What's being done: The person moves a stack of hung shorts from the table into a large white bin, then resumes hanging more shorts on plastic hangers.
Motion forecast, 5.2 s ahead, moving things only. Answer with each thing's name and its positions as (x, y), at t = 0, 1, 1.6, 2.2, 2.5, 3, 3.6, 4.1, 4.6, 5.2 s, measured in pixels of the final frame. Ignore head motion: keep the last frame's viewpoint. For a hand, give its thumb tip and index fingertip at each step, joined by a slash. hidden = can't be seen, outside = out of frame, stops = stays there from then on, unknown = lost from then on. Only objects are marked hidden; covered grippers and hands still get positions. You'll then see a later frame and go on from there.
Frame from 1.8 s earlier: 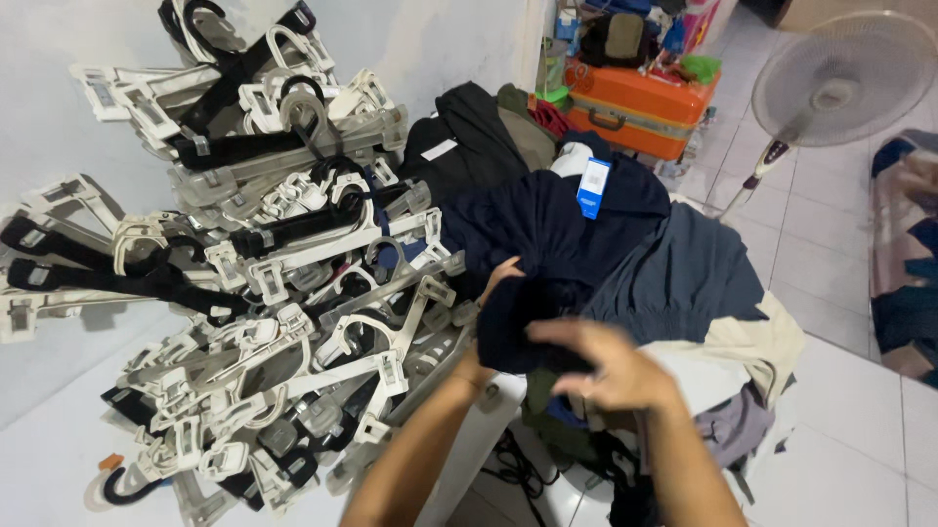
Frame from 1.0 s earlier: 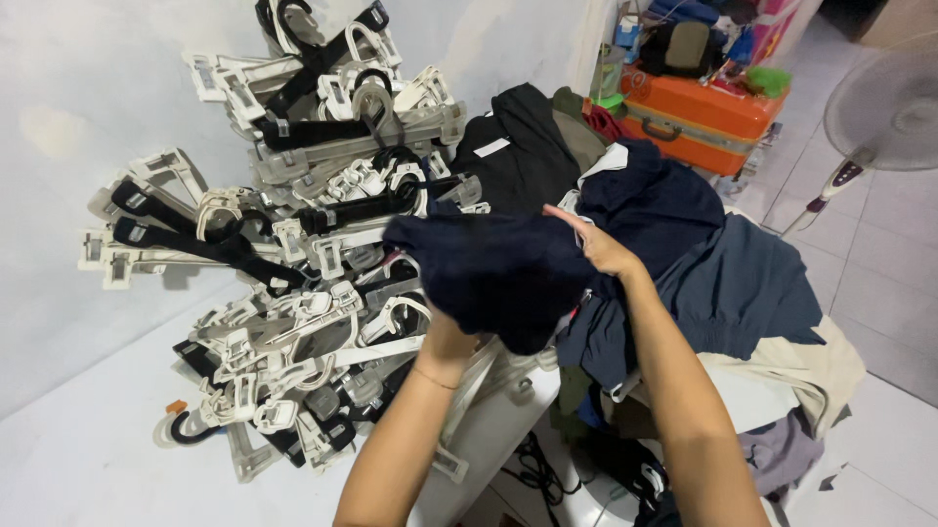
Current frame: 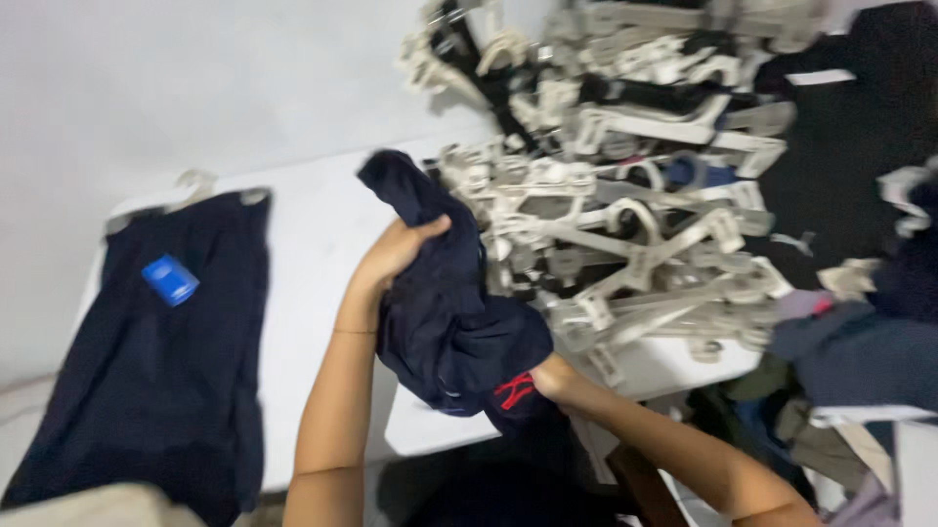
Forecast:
navy shorts with red logo: (454, 322) (413, 335) (392, 359) (407, 368) (402, 368) (401, 351) (405, 353) (394, 336) (383, 348) (403, 355)
left hand: (461, 226)/(440, 219) (340, 287)/(286, 288) (311, 420)/(285, 351) (351, 300)/(332, 247) (351, 291)/(343, 270) (298, 248)/(298, 246) (325, 252)/(307, 252) (324, 321)/(283, 307) (370, 451)/(369, 435) (323, 227)/(321, 213)
right hand: (539, 328)/(547, 300) (445, 285)/(450, 293) (468, 346)/(473, 342) (418, 283)/(421, 280) (396, 289)/(403, 292) (438, 297)/(422, 272) (439, 243)/(431, 222) (400, 382)/(384, 353) (439, 400)/(417, 359) (360, 243)/(357, 210)

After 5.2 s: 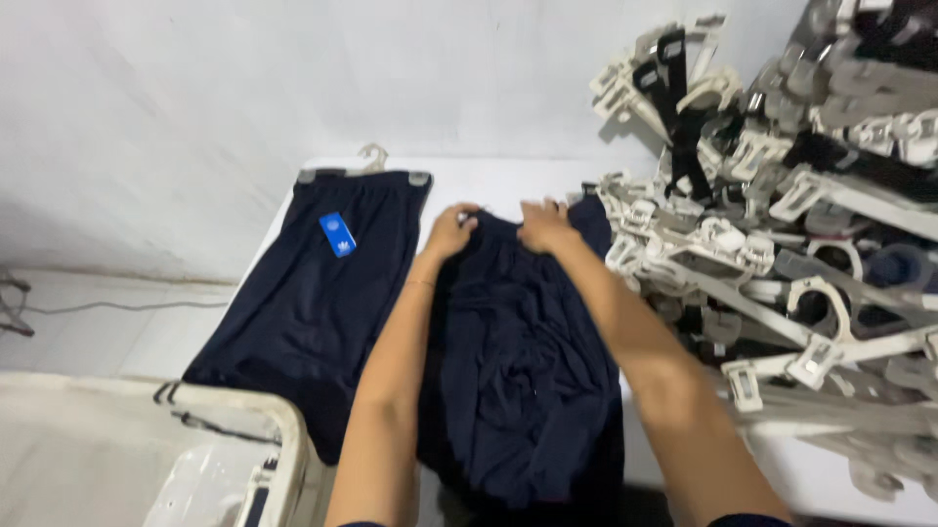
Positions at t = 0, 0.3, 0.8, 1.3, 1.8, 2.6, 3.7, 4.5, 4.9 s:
navy shorts with red logo: (525, 359) (522, 349) (525, 358) (530, 324) (539, 352) (546, 335) (548, 319) stops
left hand: (487, 218)/(488, 205) (501, 208)/(508, 205) (495, 243)/(500, 235) (443, 238)/(395, 210) (458, 245)/(443, 236) (467, 286)/(461, 262) (510, 354)/(475, 328) (561, 374)/(542, 379) (565, 420)/(542, 420)
right hand: (513, 242)/(517, 209) (516, 243)/(501, 237) (588, 241)/(563, 227) (657, 180)/(660, 163) (598, 232)/(612, 219) (541, 279)/(543, 270) (553, 420)/(531, 371) (558, 388)/(569, 338) (602, 382)/(611, 373)

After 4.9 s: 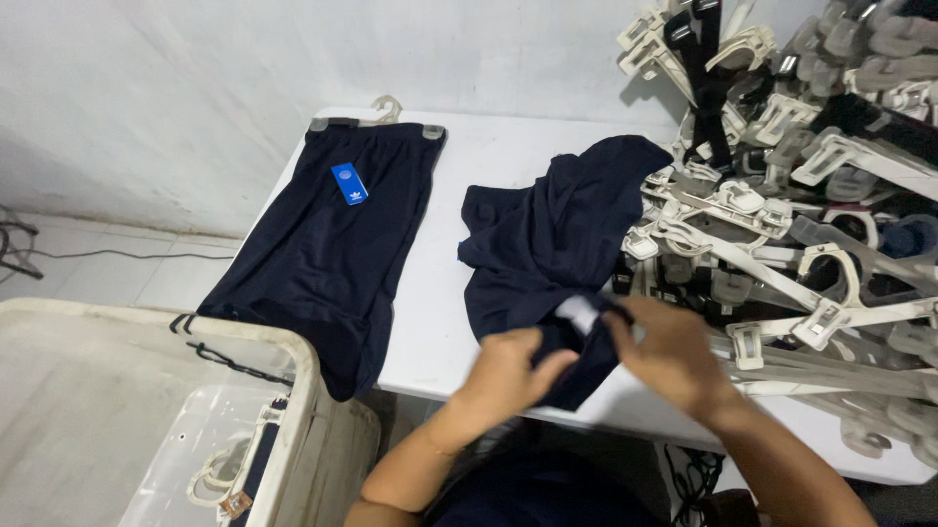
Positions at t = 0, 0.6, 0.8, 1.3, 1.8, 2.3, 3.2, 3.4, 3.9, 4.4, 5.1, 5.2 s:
navy shorts with red logo: (554, 263) (538, 286) (536, 292) (537, 284) (527, 309) (519, 285) (532, 282) (532, 298) (537, 300) (536, 284) (539, 299) (541, 297)
left hand: (567, 364)/(544, 364) (480, 286)/(470, 279) (480, 193)/(455, 197) (488, 194)/(477, 194) (502, 193)/(502, 174) (466, 153)/(464, 112) (472, 143)/(463, 129) (473, 203)/(446, 180) (462, 383)/(438, 369) (464, 285)/(442, 285) (477, 292)/(467, 293) (468, 295)/(451, 290)
right hand: (605, 331)/(614, 324) (596, 294)/(599, 276) (599, 200)/(632, 170) (612, 177)/(605, 164) (566, 218)/(558, 185) (596, 204)/(600, 175) (615, 153)/(636, 145) (606, 190)/(615, 162) (585, 429)/(569, 405) (587, 284)/(603, 265) (592, 313)/(590, 312) (592, 311)/(589, 309)

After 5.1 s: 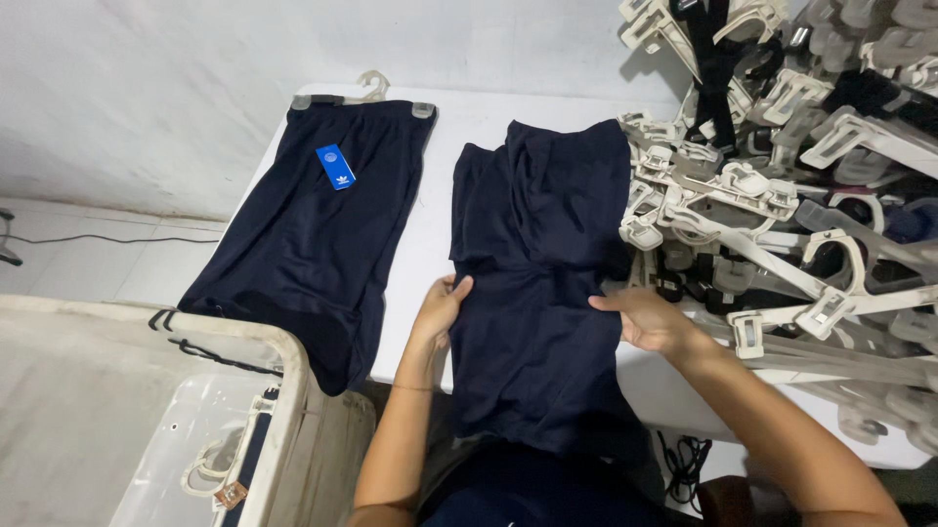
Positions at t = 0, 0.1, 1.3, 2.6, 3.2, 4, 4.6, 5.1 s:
navy shorts with red logo: (538, 285) (540, 284) (536, 288) (540, 283) (530, 306) (529, 299) (529, 268) (527, 264)
left hand: (474, 280)/(464, 279) (465, 282)/(447, 276) (448, 335)/(423, 322) (508, 165)/(490, 167) (430, 233)/(450, 226) (479, 177)/(468, 177) (468, 100)/(439, 75) (500, 381)/(508, 362)
right hand: (593, 300)/(590, 299) (593, 298)/(589, 295) (610, 367)/(631, 322) (596, 147)/(604, 144) (629, 255)/(607, 245) (591, 179)/(603, 154) (597, 112)/(609, 70) (613, 433)/(586, 406)

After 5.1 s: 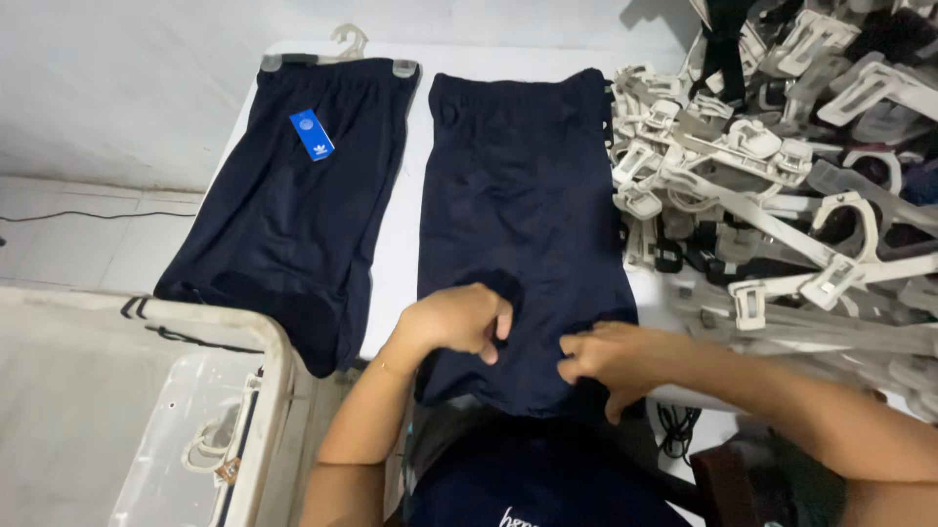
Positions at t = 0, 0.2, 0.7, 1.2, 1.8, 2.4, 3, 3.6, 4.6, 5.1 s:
navy shorts with red logo: (520, 242) (524, 249) (526, 249) (527, 250) (533, 266) (530, 255) (521, 267) (519, 227) (513, 215) (520, 265)
left hand: (493, 365)/(502, 344) (468, 397)/(487, 348) (454, 305)/(460, 292) (447, 329)/(452, 332) (451, 309)/(453, 309) (450, 317)/(421, 316) (437, 302)/(408, 279) (411, 229)/(410, 213) (416, 78)/(403, 74) (420, 278)/(407, 278)
right hand: (611, 414)/(582, 386) (596, 360)/(598, 360) (619, 414)/(601, 378) (621, 415)/(627, 406) (620, 250)/(628, 239) (623, 333)/(654, 324) (593, 306)/(579, 312) (625, 261)/(627, 255) (588, 73)/(599, 51) (632, 273)/(613, 266)

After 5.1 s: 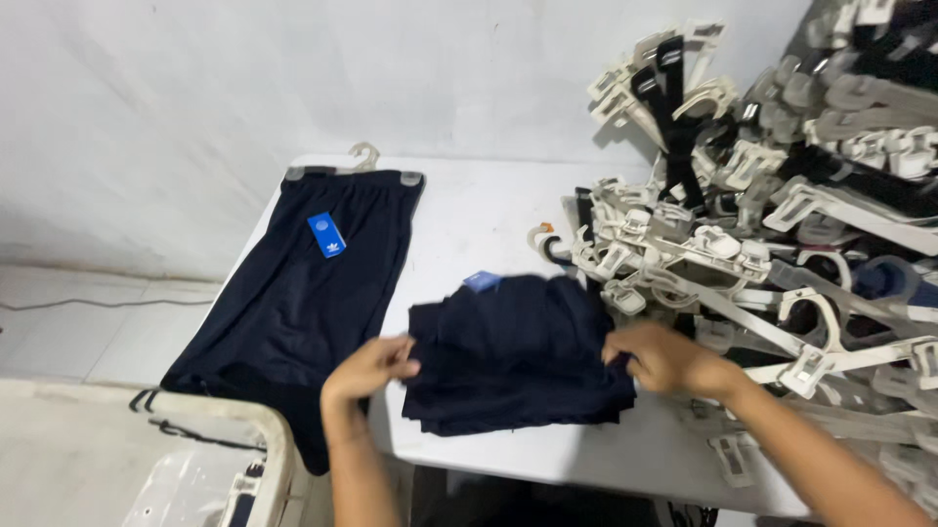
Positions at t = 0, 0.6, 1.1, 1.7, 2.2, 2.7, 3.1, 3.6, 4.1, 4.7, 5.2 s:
translucent plastic clip hanger: hidden hidden (596, 252) (571, 230) (573, 237) (535, 304) (539, 316) (541, 312) (517, 315) (519, 320) (508, 313)
left hand: (420, 368)/(408, 368) (444, 333)/(432, 319) (485, 351)/(480, 334) (520, 286)/(512, 279) (455, 283)/(477, 280) (457, 336)/(456, 328) (448, 341)/(442, 331) (443, 357)/(433, 342) (430, 363)/(425, 347) (428, 344)/(424, 337) (424, 346)/(421, 338)
right hand: (622, 363)/(603, 357) (604, 312)/(608, 315) (572, 263)/(571, 266) (569, 264)/(579, 258) (600, 259)/(608, 249) (543, 308)/(553, 293) (459, 316)/(458, 305) (465, 313)/(465, 308) (438, 324)/(437, 323) (436, 330)/(436, 328) (577, 321)/(574, 303)

